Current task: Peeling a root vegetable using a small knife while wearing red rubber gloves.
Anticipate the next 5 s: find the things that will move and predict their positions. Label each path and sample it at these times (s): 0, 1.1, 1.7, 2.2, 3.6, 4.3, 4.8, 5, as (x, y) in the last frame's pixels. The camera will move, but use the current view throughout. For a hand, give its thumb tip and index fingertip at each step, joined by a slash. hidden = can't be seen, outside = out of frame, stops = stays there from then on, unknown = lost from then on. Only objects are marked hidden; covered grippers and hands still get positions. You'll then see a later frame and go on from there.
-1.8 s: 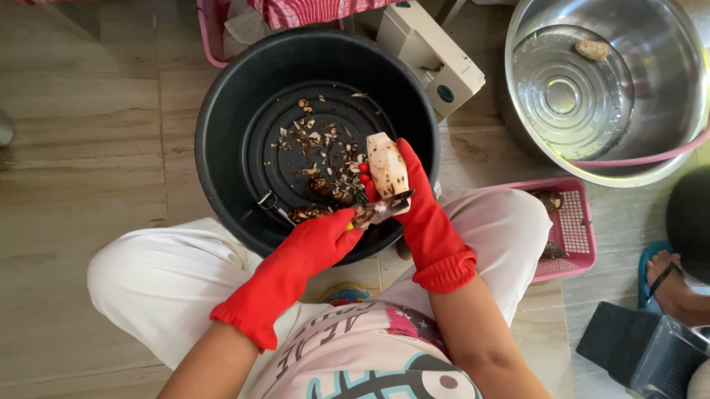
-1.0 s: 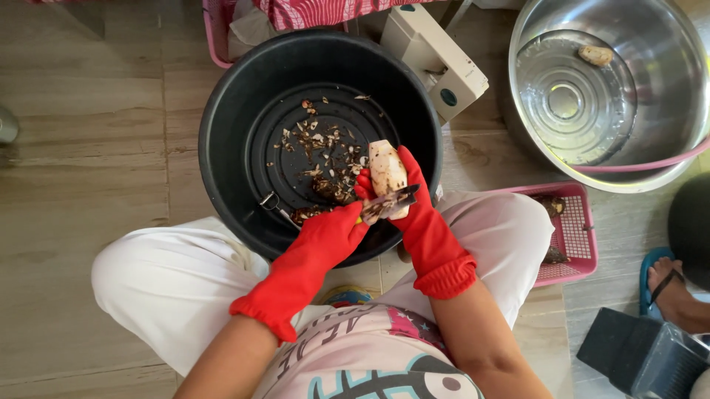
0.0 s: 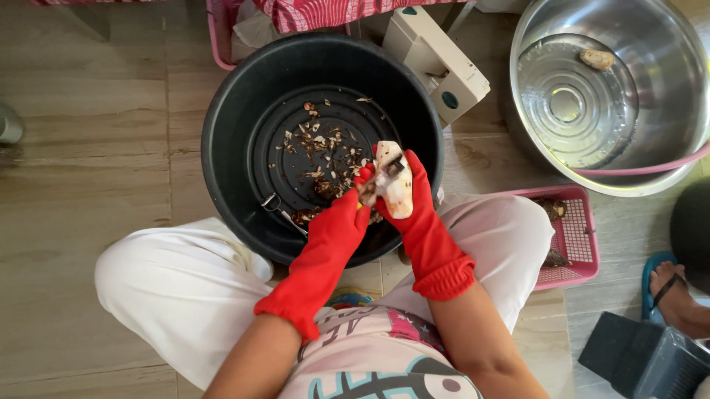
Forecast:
long peeled root vegetable: (394, 181) (390, 183) (388, 184) (388, 190) (393, 194) (369, 193) (373, 183) (374, 183)
small yellow-handled knife: (377, 183) (375, 203) (374, 203) (369, 190) (350, 181) (340, 132) (371, 200) (370, 190)
left hand: (370, 209)/(360, 192) (363, 226)/(358, 199) (360, 225)/(357, 201) (356, 211)/(353, 189) (344, 193)/(341, 172) (349, 153)/(342, 154) (355, 220)/(352, 196) (355, 207)/(350, 183)
right hand: (413, 157)/(375, 153) (404, 150)/(371, 139) (399, 164)/(375, 160) (392, 163)/(382, 170) (391, 165)/(360, 172) (377, 162)/(357, 174) (382, 161)/(368, 174) (379, 159)/(364, 172)

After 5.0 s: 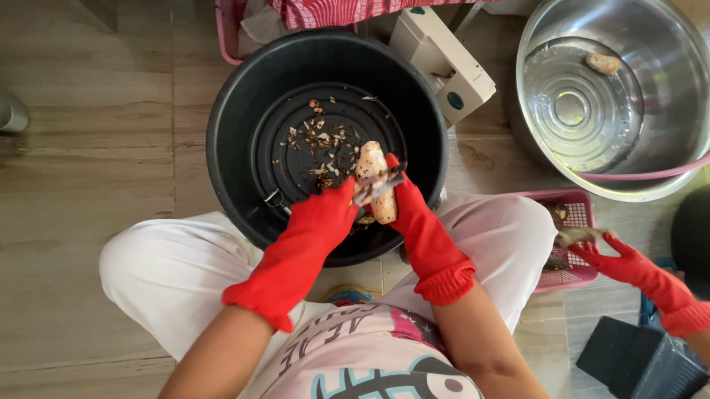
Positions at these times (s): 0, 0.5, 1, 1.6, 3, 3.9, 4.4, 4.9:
long peeled root vegetable: (377, 182) (386, 175) (383, 181) (385, 182) (400, 166) (406, 163) (403, 165) (388, 172)
small yellow-handled knife: (373, 188) (368, 191) (363, 190) (365, 188) (354, 170) (376, 201) (376, 196) (370, 185)
left hand: (357, 206)/(353, 182) (353, 211)/(346, 195) (340, 204)/(339, 190) (346, 203)/(343, 193) (351, 186)/(344, 180) (365, 221)/(359, 203) (363, 215)/(357, 193) (358, 204)/(351, 186)
right hand: (383, 158)/(367, 171) (393, 154)/(373, 169) (399, 150)/(367, 172) (397, 150)/(370, 177) (425, 145)/(391, 144) (431, 141)/(392, 139) (429, 146)/(401, 134) (409, 153)/(379, 149)

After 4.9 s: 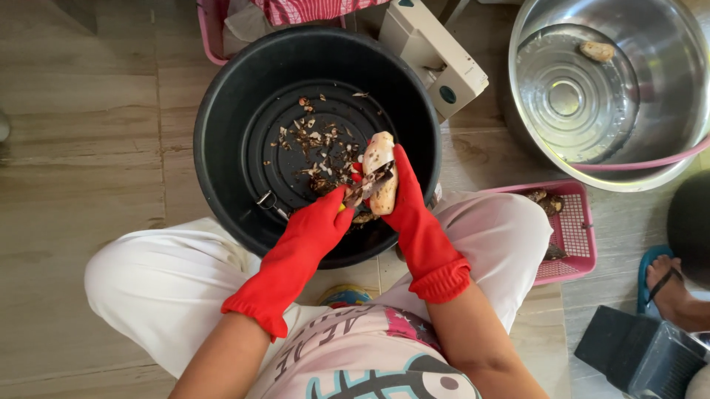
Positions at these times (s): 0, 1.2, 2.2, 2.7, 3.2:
long peeled root vegetable: (380, 173) (378, 184) (374, 193) (376, 187) (377, 179)
small yellow-handled knife: (363, 187) (355, 187) (318, 159) (337, 173) (373, 202)
left hand: (350, 207)/(343, 189) (344, 205)/(342, 191) (315, 180)/(313, 178) (331, 190)/(327, 190) (358, 221)/(353, 208)
right hand: (401, 152)/(371, 149) (387, 154)/(363, 168) (368, 172)/(353, 174) (373, 174)/(357, 175) (383, 177)/(378, 167)

